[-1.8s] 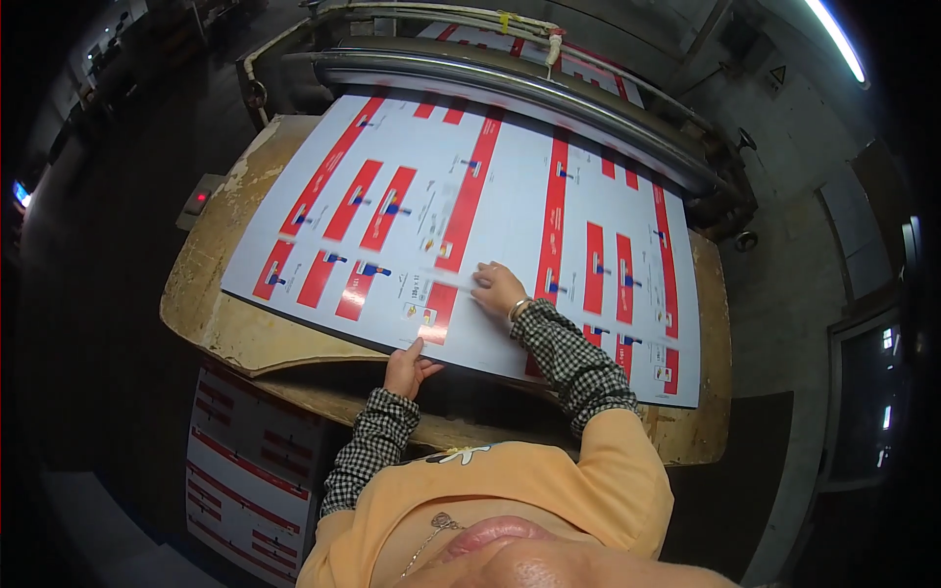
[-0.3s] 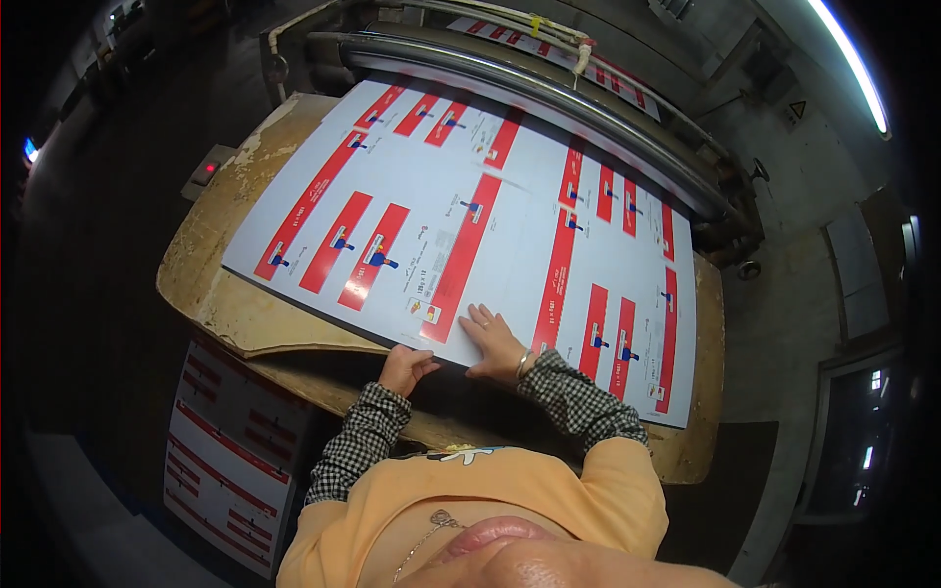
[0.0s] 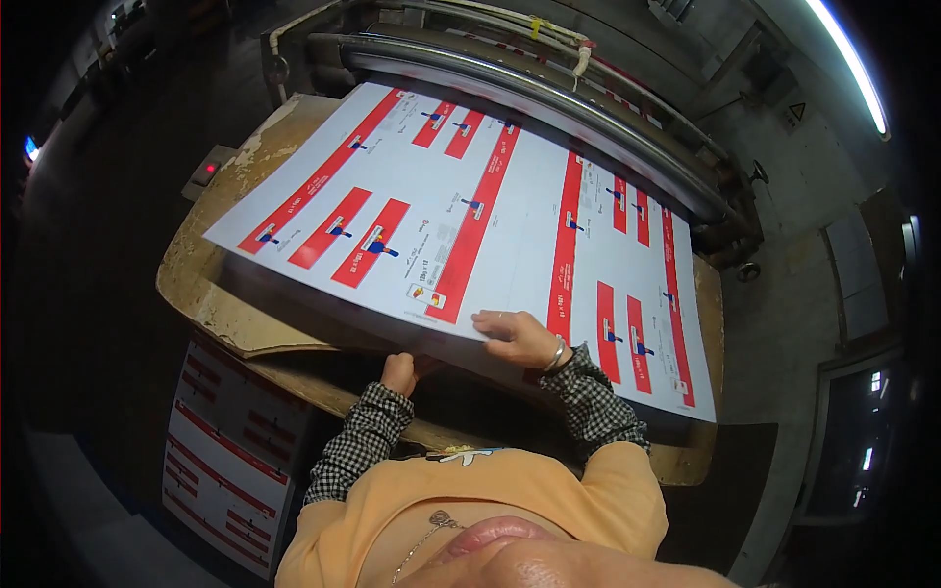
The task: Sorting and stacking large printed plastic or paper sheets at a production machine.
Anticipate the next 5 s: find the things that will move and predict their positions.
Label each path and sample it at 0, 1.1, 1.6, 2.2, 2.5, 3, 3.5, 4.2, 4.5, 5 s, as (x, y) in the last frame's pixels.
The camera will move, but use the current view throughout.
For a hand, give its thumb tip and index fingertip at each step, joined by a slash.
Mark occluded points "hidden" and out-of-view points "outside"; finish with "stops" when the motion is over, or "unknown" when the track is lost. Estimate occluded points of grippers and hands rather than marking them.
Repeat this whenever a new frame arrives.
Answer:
red and white printed sheet: (518, 220) (545, 142) hidden hidden hidden hidden hidden hidden hidden hidden
red and white printed sheet: hidden (519, 223) (530, 194) (546, 142) hidden hidden hidden hidden hidden hidden
red and white printed sheet: hidden hidden (472, 330) (523, 222) (518, 220) (539, 173) (539, 173) hidden hidden hidden
red and white printed sheet: hidden hidden hidden hidden hidden (509, 270) (522, 222) (536, 158) (536, 158) hidden
red and white printed sheet: hidden hidden hidden hidden hidden hidden hidden (505, 272) (505, 272) (516, 229)
right hand: (489, 343)/(477, 325) (482, 339)/(471, 317) (471, 310)/(471, 289) (479, 354)/(469, 323) (477, 352)/(466, 334) (475, 300)/(482, 279) (489, 329)/(479, 314) (466, 315)/(473, 286) (468, 366)/(462, 315) (479, 355)/(469, 335)

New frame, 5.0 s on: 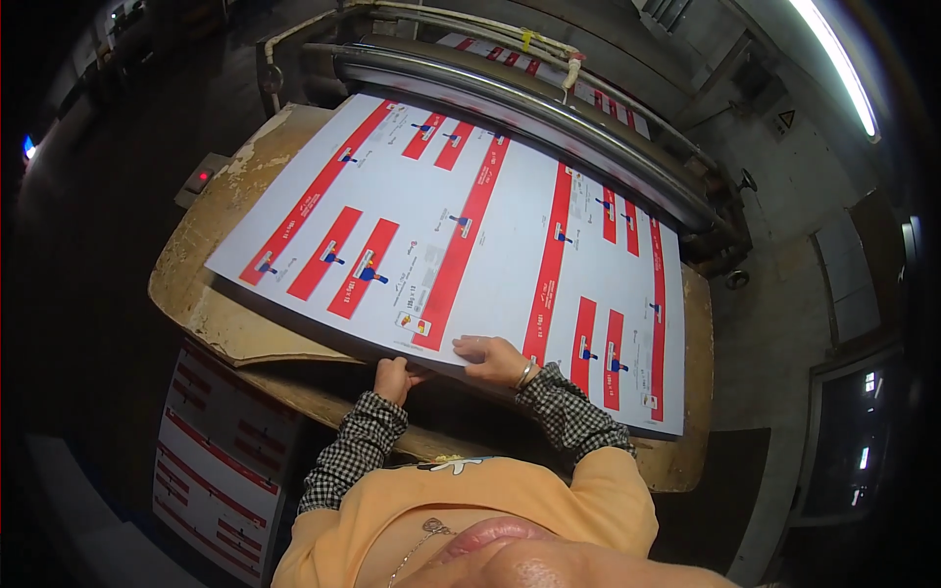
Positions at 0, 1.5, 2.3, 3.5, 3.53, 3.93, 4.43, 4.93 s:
red and white printed sheet: hidden (467, 334) (511, 233) hidden hidden hidden hidden hidden
red and white printed sheet: hidden hidden hidden (616, 283) (614, 282) (562, 240) (564, 193) (564, 193)
red and white printed sheet: hidden hidden hidden hidden hidden hidden (503, 292) (518, 244)
right hand: (469, 365)/(458, 345) (471, 310)/(472, 294) (476, 359)/(464, 341) (478, 362)/(473, 350) (475, 365)/(470, 352) (476, 374)/(465, 357) (478, 333)/(483, 308) (494, 357)/(486, 344)

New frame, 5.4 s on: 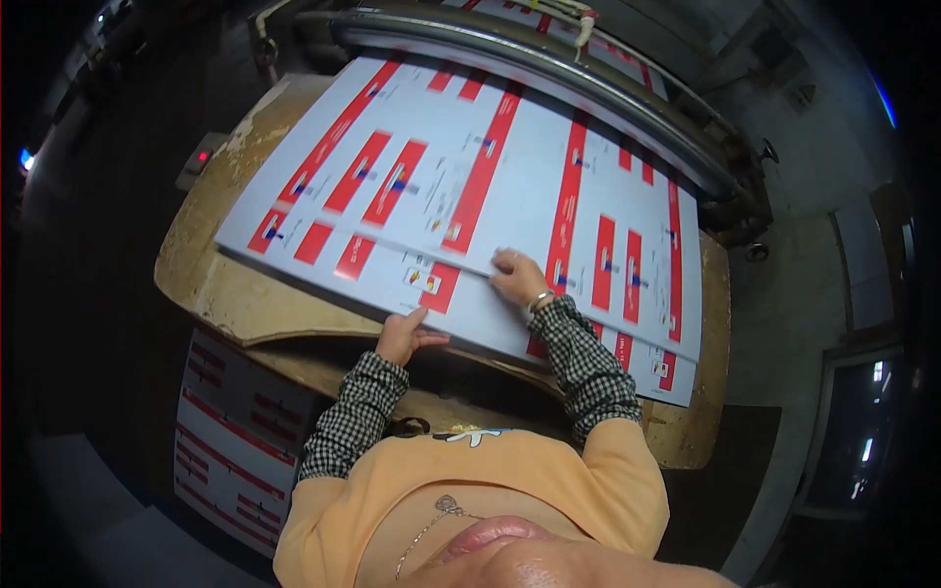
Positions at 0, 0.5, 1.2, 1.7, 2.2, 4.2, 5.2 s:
red and white printed sheet: (529, 165) (539, 121) hidden hidden hidden hidden hidden
red and white printed sheet: (482, 309) (515, 200) (521, 206) (521, 202) (540, 139) hidden hidden
red and white printed sheet: hidden hidden hidden hidden hidden (488, 294) (521, 197)
right hand: (489, 284)/(493, 270) (493, 326)/(481, 301) (481, 340)/(483, 300) (483, 329)/(478, 316) (462, 342)/(459, 289) (487, 271)/(493, 258) (493, 309)/(488, 298)

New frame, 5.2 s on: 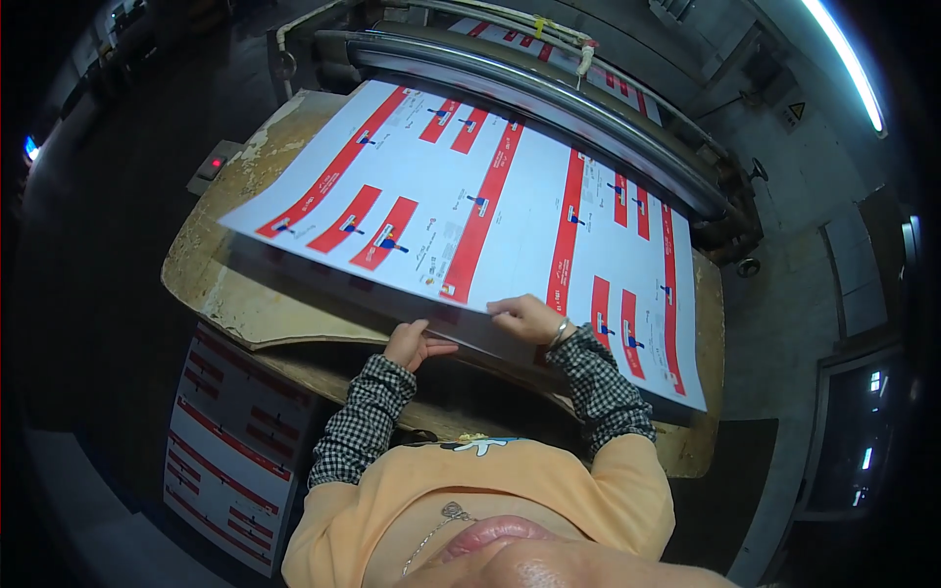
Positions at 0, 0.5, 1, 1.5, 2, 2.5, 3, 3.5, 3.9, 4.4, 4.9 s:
red and white printed sheet: (525, 213) (523, 215) (537, 160) hidden hidden hidden hidden hidden hidden hidden hidden
red and white printed sheet: hidden hidden (510, 259) (524, 206) (548, 181) (559, 145) hidden hidden hidden hidden hidden
red and white printed sheet: hidden hidden hidden hidden (479, 313) (533, 216) (531, 194) (551, 149) hidden hidden hidden
red and white printed sheet: hidden hidden hidden hidden hidden hidden (477, 334) (525, 222) (525, 217) (537, 162) hidden
left hand: (429, 320)/(444, 318) (418, 323)/(433, 315) (425, 320)/(431, 312) (407, 330)/(422, 326) (422, 315)/(431, 313) (423, 325)/(437, 324) (423, 320)/(436, 321) (433, 327)/(445, 327) (423, 326)/(436, 320) (431, 321)/(437, 315) (430, 317)/(440, 318)
right hand: (497, 320)/(492, 311) (481, 334)/(481, 321) (466, 340)/(474, 290) (485, 321)/(480, 312) (474, 294)/(483, 279) (486, 333)/(478, 318) (477, 307)/(479, 292) (482, 342)/(473, 308) (480, 340)/(473, 322) (468, 361)/(464, 302) (471, 345)/(475, 294)

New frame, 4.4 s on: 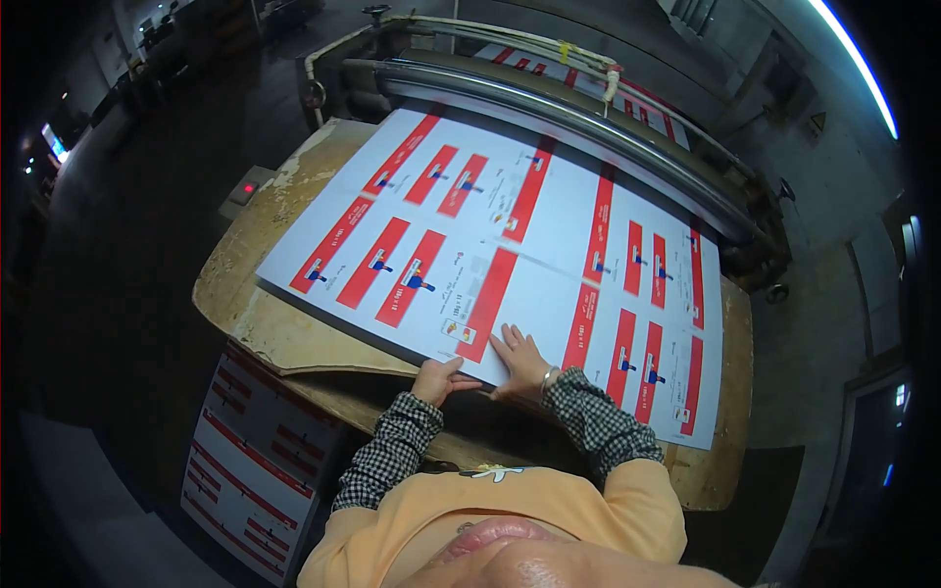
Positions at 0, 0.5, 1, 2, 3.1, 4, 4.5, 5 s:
red and white printed sheet: (541, 287) (541, 287) (556, 245) (565, 177) hidden hidden hidden hidden
red and white printed sheet: hidden hidden hidden (549, 253) (554, 172) hidden hidden hidden
red and white printed sheet: hidden hidden hidden hidden (548, 252) (557, 208) hidden hidden
red and white printed sheet: hidden hidden hidden hidden hidden (530, 305) (561, 254) (556, 241)
left hand: (460, 354)/(466, 347) (459, 350)/(469, 350) (459, 355)/(471, 354) (464, 359)/(474, 356) (470, 360)/(479, 353) (450, 356)/(459, 354) (441, 370)/(450, 366) (448, 359)/(457, 362)
right hand: (496, 392)/(493, 334) (499, 378)/(504, 326) (525, 351)/(517, 340) (511, 365)/(501, 339) (504, 370)/(497, 337) (476, 375)/(480, 327) (502, 339)/(508, 340) (498, 333)/(503, 325)

